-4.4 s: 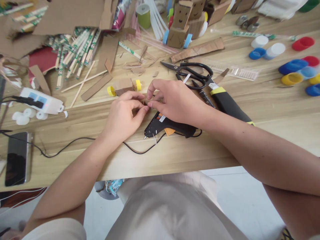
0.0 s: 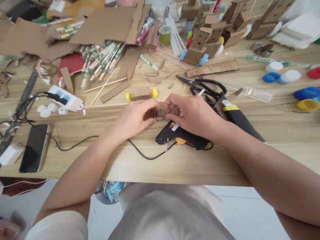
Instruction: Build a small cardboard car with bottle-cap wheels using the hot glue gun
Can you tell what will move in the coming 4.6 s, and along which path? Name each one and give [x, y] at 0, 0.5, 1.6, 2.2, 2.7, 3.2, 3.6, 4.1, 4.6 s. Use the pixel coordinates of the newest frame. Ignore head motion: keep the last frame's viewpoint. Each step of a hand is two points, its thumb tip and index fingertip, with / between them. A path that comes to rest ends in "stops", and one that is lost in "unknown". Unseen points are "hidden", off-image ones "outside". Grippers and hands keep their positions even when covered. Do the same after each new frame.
small folded cardboard box piece: [157, 114] [160, 110] [156, 101] [159, 105] [159, 105] [160, 106] [160, 105] [151, 95] [159, 102]
black hot glue gun: [178, 133] [174, 131] hidden [217, 91] [219, 91] [222, 89] [221, 88] [185, 130] [179, 136]
left hand: [153, 119]/[158, 113] [155, 112]/[159, 112] [144, 105]/[154, 105] [146, 108]/[155, 110] [146, 110]/[155, 111] [145, 111]/[156, 113] [145, 109]/[154, 112] [142, 98]/[146, 100] [149, 105]/[153, 106]
right hand: [169, 114]/[164, 111] [180, 137]/[182, 131] unknown

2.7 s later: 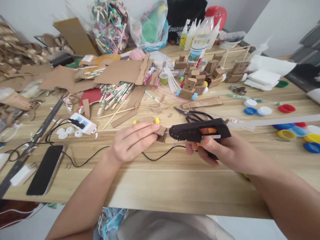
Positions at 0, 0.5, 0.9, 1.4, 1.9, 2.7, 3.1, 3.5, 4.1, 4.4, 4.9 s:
small folded cardboard box piece: [162, 134] [162, 135] [162, 134] [155, 127] [161, 132] [167, 139] [168, 140] [169, 142] stops
black hot glue gun: [200, 131] [202, 130] [202, 129] [184, 156] [179, 161] [181, 167] stops
left hand: [151, 137]/[159, 139] [151, 138]/[160, 141] [151, 137]/[157, 140] [148, 128]/[152, 130] [154, 134]/[157, 135] [158, 141]/[164, 141] [160, 141]/[167, 139] [160, 143]/[166, 142] [161, 145]/[166, 145] stops
right hand: [197, 138]/[190, 151] [197, 135]/[192, 149] [200, 134]/[192, 147] [180, 165]/[191, 165] [177, 144]/[181, 146] [174, 147]/[171, 144] [174, 148]/[171, 145] stops

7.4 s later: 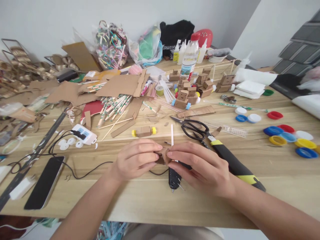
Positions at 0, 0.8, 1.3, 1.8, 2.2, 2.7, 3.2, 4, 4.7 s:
small folded cardboard box piece: [163, 156] [163, 154] [161, 153] [162, 154] [161, 153] [161, 154] [161, 154] [159, 142] [161, 146]
left hand: [158, 161]/[158, 160] [158, 159]/[158, 156] [160, 158]/[157, 154] [159, 159]/[157, 156] [159, 158]/[156, 155] [158, 159]/[155, 156] [159, 158]/[156, 155] [155, 146]/[155, 137] [157, 149]/[160, 142]
right hand: [170, 161]/[166, 159] [172, 160]/[167, 157] [171, 161]/[167, 155] [171, 164]/[166, 156] [171, 163]/[167, 154] [172, 163]/[167, 154] [171, 169]/[164, 155] [172, 142]/[167, 137] [169, 145]/[164, 144]

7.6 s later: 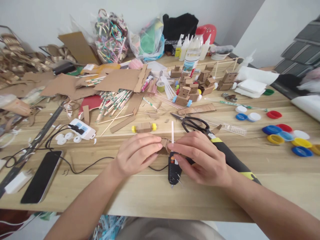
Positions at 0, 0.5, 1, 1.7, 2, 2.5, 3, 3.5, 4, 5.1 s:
small folded cardboard box piece: [164, 147] [164, 147] [162, 146] [163, 145] [160, 142] [159, 141] [159, 144] [156, 140] [158, 141] [163, 146]
black hot glue gun: [174, 168] [174, 168] [174, 168] [178, 168] [194, 139] [194, 132] [191, 131] [185, 142] [175, 165] [173, 169]
left hand: [157, 148]/[162, 148] [159, 149]/[163, 149] [156, 146]/[161, 145] [156, 146]/[160, 146] [153, 144]/[156, 144] [150, 144]/[155, 145] [150, 147]/[156, 148] [149, 143]/[151, 144] [151, 144]/[154, 144] [154, 151]/[159, 148]
right hand: [176, 151]/[166, 149] [176, 151]/[165, 149] [183, 135]/[179, 139] [186, 168]/[182, 165] [192, 148]/[193, 145] [192, 147]/[209, 159] [189, 144]/[206, 159] [179, 152]/[195, 154] [179, 161]/[185, 166] [178, 156]/[165, 151]

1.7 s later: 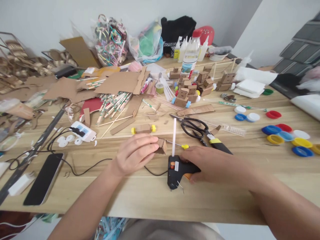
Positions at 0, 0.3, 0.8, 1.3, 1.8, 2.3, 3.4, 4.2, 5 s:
small folded cardboard box piece: [162, 147] [158, 143] [157, 142] [157, 145] [154, 142] [156, 143] [161, 148] stops
black hot glue gun: [178, 169] [192, 141] [191, 133] [188, 132] [182, 143] [174, 166] [171, 170] stops
left hand: [155, 148]/[159, 148] [151, 145]/[155, 145] [149, 145]/[154, 147] [149, 148]/[154, 149] [147, 145]/[149, 146] [149, 146]/[152, 146] [152, 152]/[157, 150] stops
right hand: [186, 169]/[182, 166] [190, 149]/[191, 146] [188, 148]/[207, 160] [185, 146]/[204, 160] [176, 153]/[193, 155] [179, 162]/[184, 167] [176, 157]/[163, 152] [175, 159]/[164, 153] [175, 161]/[163, 154]

